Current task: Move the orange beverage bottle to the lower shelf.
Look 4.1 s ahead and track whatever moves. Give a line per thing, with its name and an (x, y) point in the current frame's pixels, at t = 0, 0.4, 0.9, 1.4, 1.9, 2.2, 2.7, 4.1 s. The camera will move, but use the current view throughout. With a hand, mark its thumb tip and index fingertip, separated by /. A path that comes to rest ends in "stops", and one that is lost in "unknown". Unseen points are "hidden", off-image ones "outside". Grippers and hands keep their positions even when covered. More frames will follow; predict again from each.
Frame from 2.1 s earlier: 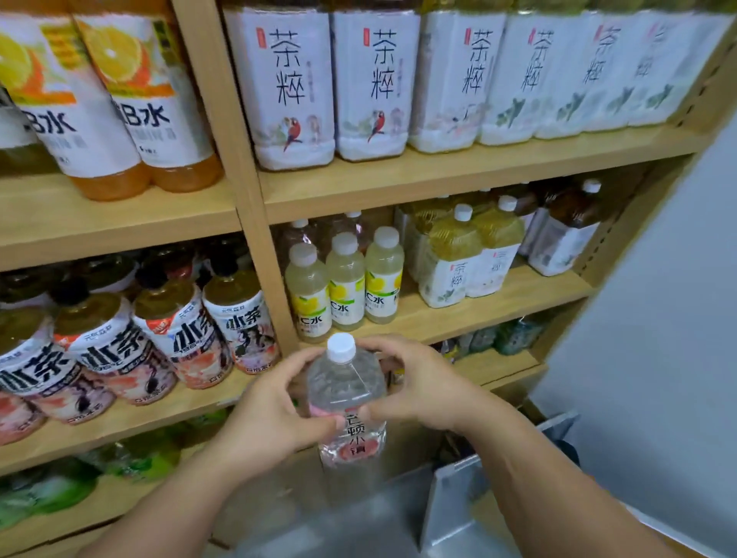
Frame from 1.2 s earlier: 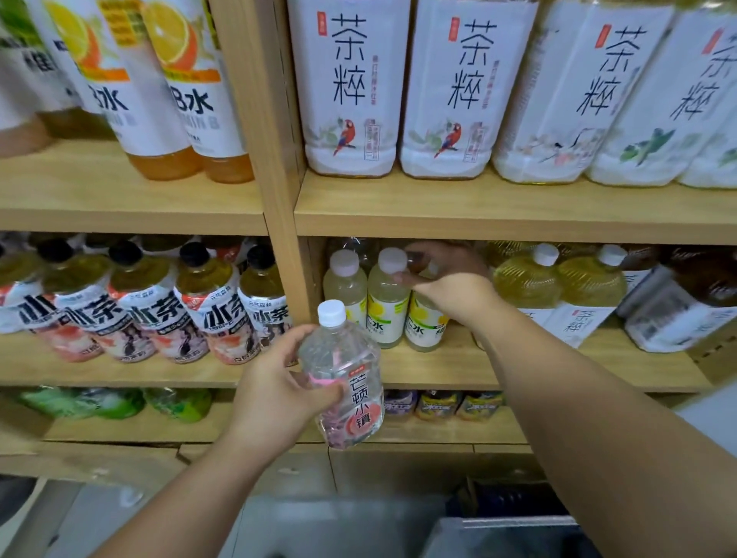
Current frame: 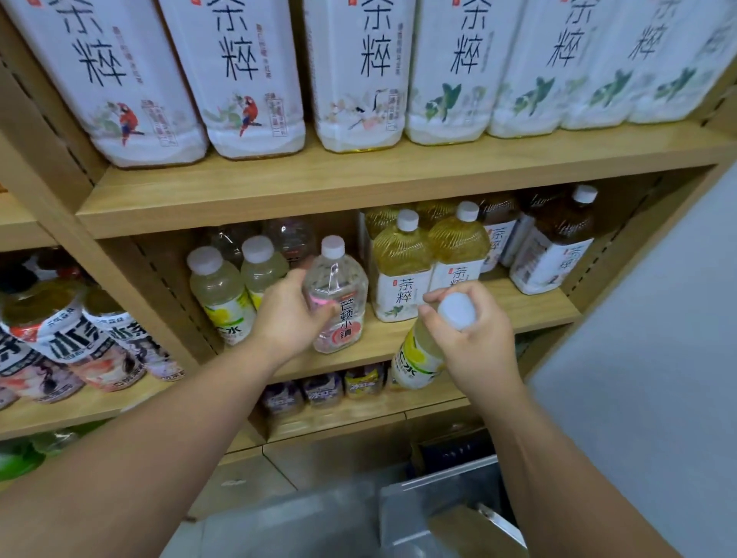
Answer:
pale yellow lemon drink bottle: (426, 344) (400, 349) (382, 359) (341, 375) outside hidden hidden outside
pale yellow lemon drink bottle: (264, 274) (264, 274) (277, 294) (235, 338) outside hidden hidden hidden
left hand: (337, 307)/(318, 279) (291, 283)/(275, 263) (268, 265)/(257, 258) (220, 300)/(201, 263) outside unknown
right hand: (423, 307)/(435, 304) (395, 309)/(406, 307) (376, 318)/(386, 314) (332, 331)/(345, 326) outside outside unknown

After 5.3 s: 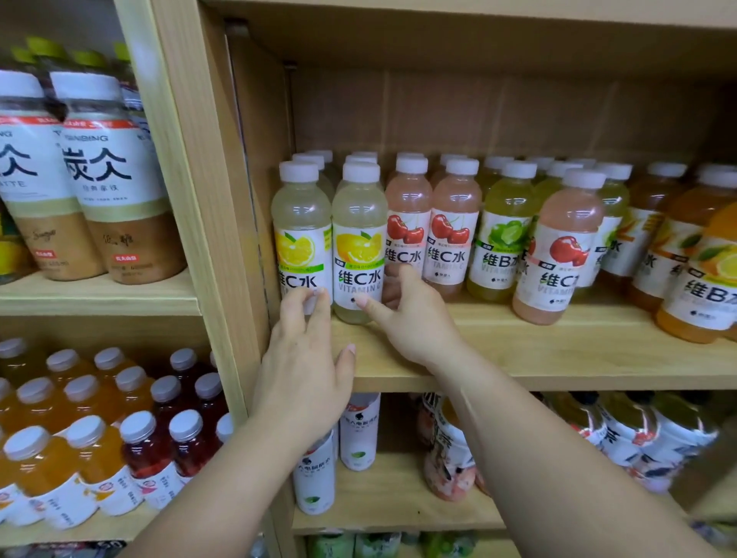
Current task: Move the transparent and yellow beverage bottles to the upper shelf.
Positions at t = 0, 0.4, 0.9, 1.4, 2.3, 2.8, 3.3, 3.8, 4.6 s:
left hand: (353, 342)/(322, 290) (450, 380)/(422, 336) outside outside outside outside outside/(721, 394) outside outside
right hand: (358, 297)/(382, 272) (498, 402)/(495, 374) outside outside outside outside outside outside outside

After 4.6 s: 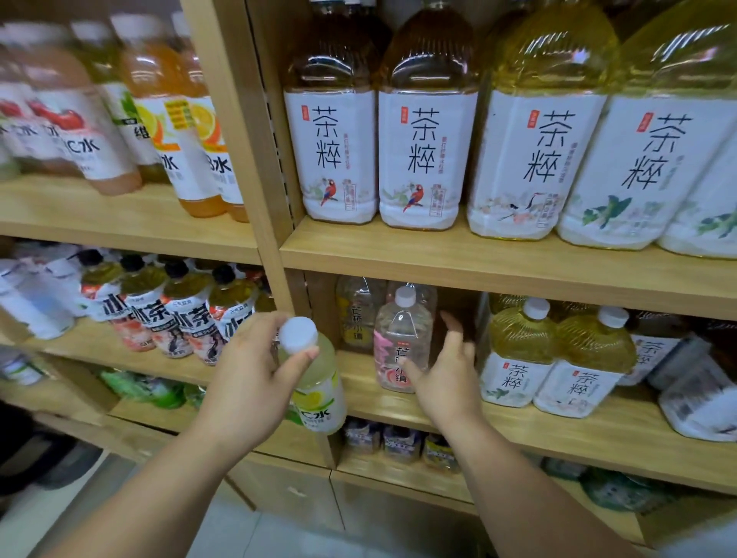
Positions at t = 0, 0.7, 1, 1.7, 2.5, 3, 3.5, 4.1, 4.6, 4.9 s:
pale yellow lemon drink bottle: (312, 377) (217, 332) (90, 293) (19, 172) (82, 142) (85, 145) (4, 147) (4, 145) (21, 145) (21, 145)
left hand: (311, 343)/(298, 320) (154, 270)/(145, 245) outside outside outside outside outside outside outside outside
right hand: (404, 356)/(442, 319) (172, 382)/(201, 301) (11, 327)/(52, 264) outside outside outside outside outside outside outside

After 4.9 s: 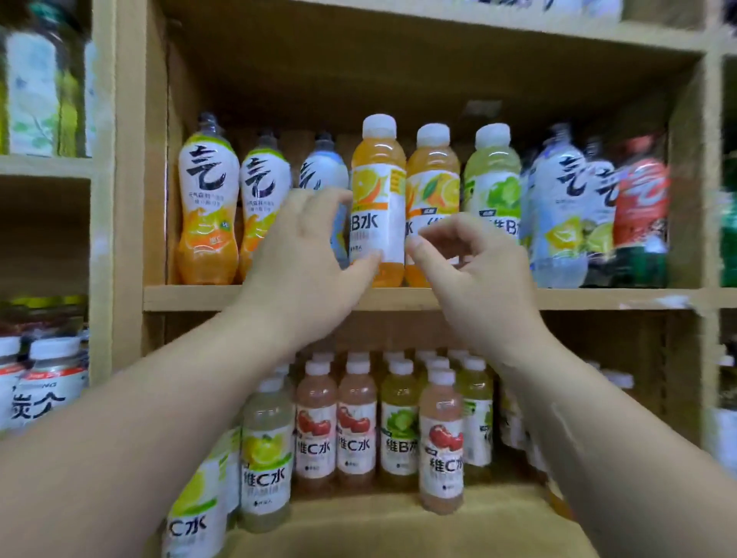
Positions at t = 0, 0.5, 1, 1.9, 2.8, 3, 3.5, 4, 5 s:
orange drink bottle with orange-slice label: (377, 202) (381, 203) (378, 195) (577, 381) (523, 442) (524, 439) (538, 446) (527, 439) (537, 437)
orange drink bottle with leafy orange label: (433, 201) (432, 212) (435, 202) (696, 356) (653, 470) (658, 470) (674, 466) (674, 466) (670, 459)
left hand: (377, 249)/(352, 194) (402, 211)/(357, 143) (403, 237)/(352, 136) (614, 463)/(556, 345) (560, 493)/(490, 410) (558, 493)/(495, 413) (571, 503)/(508, 415) (560, 486)/(506, 424) (579, 483)/(513, 424)
right hand: (412, 237)/(415, 243) (409, 147)/(424, 119) (412, 167)/(409, 130) (664, 327)/(662, 272) (619, 464)/(618, 411) (628, 458)/(627, 407) (635, 489)/(654, 408) (635, 487)/(656, 410) (622, 473)/(651, 402)

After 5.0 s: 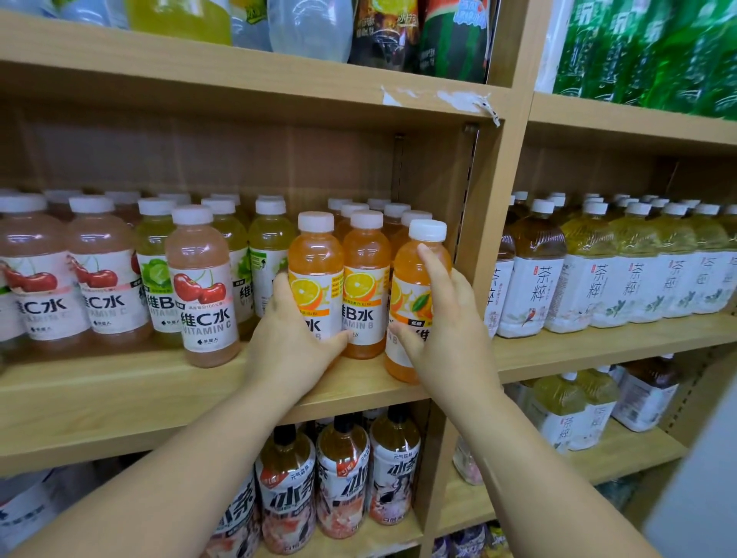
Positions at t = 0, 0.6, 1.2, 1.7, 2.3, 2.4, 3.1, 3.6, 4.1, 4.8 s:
orange drink bottle with orange-slice label: (316, 288) (357, 306) (373, 303) (374, 301) (373, 309) stops
green lime drink bottle: (179, 18) (179, 18) (179, 18) (179, 18) (179, 18) (179, 18) outside outside (62, 201) (5, 330)
left hand: (355, 333)/(296, 276) (365, 348)/(343, 292) (385, 355)/(356, 297) (381, 352)/(354, 283) (334, 219)/(311, 152) (289, 132)/(261, 49) outside outside (95, 261)/(19, 155) (25, 364)/outside
right hand: (391, 320)/(424, 242) (416, 337)/(451, 272) (427, 337)/(460, 276) (420, 332)/(459, 270) (398, 177)/(425, 142) (378, 76)/(407, 40) outside outside (98, 304)/(103, 167) (173, 340)/(216, 291)

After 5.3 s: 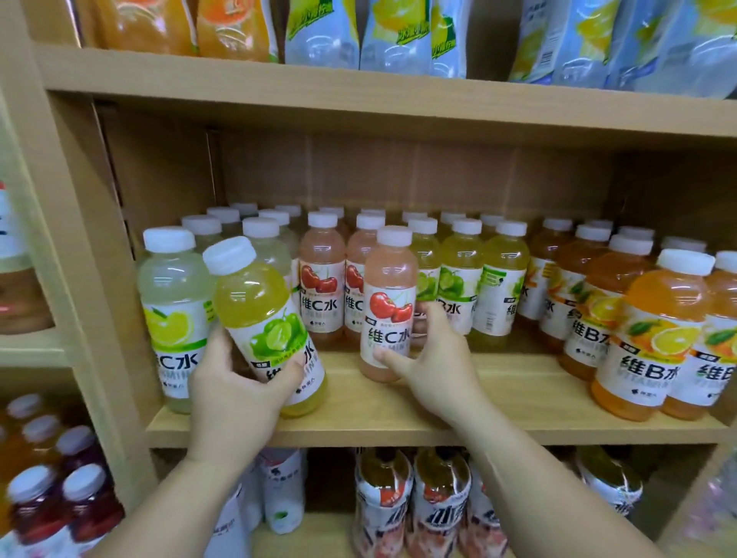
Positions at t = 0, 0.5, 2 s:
green lime drink bottle: (266, 328) (268, 329) (513, 306)
pink cherry drink bottle: (388, 305) (351, 297) (367, 299)
left hand: (303, 359)/(270, 328) (292, 363)/(277, 332) (487, 350)/(485, 328)
right hand: (379, 354)/(407, 315) (332, 347)/(370, 305) (496, 347)/(515, 314)

